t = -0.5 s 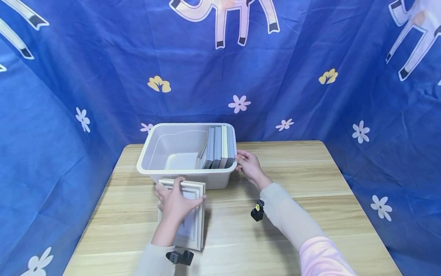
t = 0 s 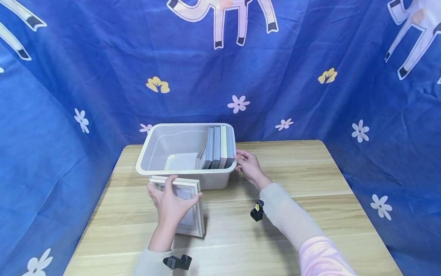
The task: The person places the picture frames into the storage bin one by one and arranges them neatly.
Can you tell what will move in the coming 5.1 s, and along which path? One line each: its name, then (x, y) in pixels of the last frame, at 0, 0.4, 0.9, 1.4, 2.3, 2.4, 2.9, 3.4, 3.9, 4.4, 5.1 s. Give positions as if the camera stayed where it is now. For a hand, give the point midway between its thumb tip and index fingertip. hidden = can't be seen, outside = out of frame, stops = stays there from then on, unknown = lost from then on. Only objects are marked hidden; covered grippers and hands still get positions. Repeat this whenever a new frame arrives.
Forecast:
light wooden picture frames: (179, 206) (175, 202) (167, 192) (158, 177) (150, 147) (150, 142) (161, 131) (173, 130) (182, 137) (188, 142) (195, 147)
left hand: (177, 187) (172, 184) (165, 175) (157, 163) (150, 134) (150, 131) (159, 128) (170, 132) (178, 140) (182, 147) (187, 153)

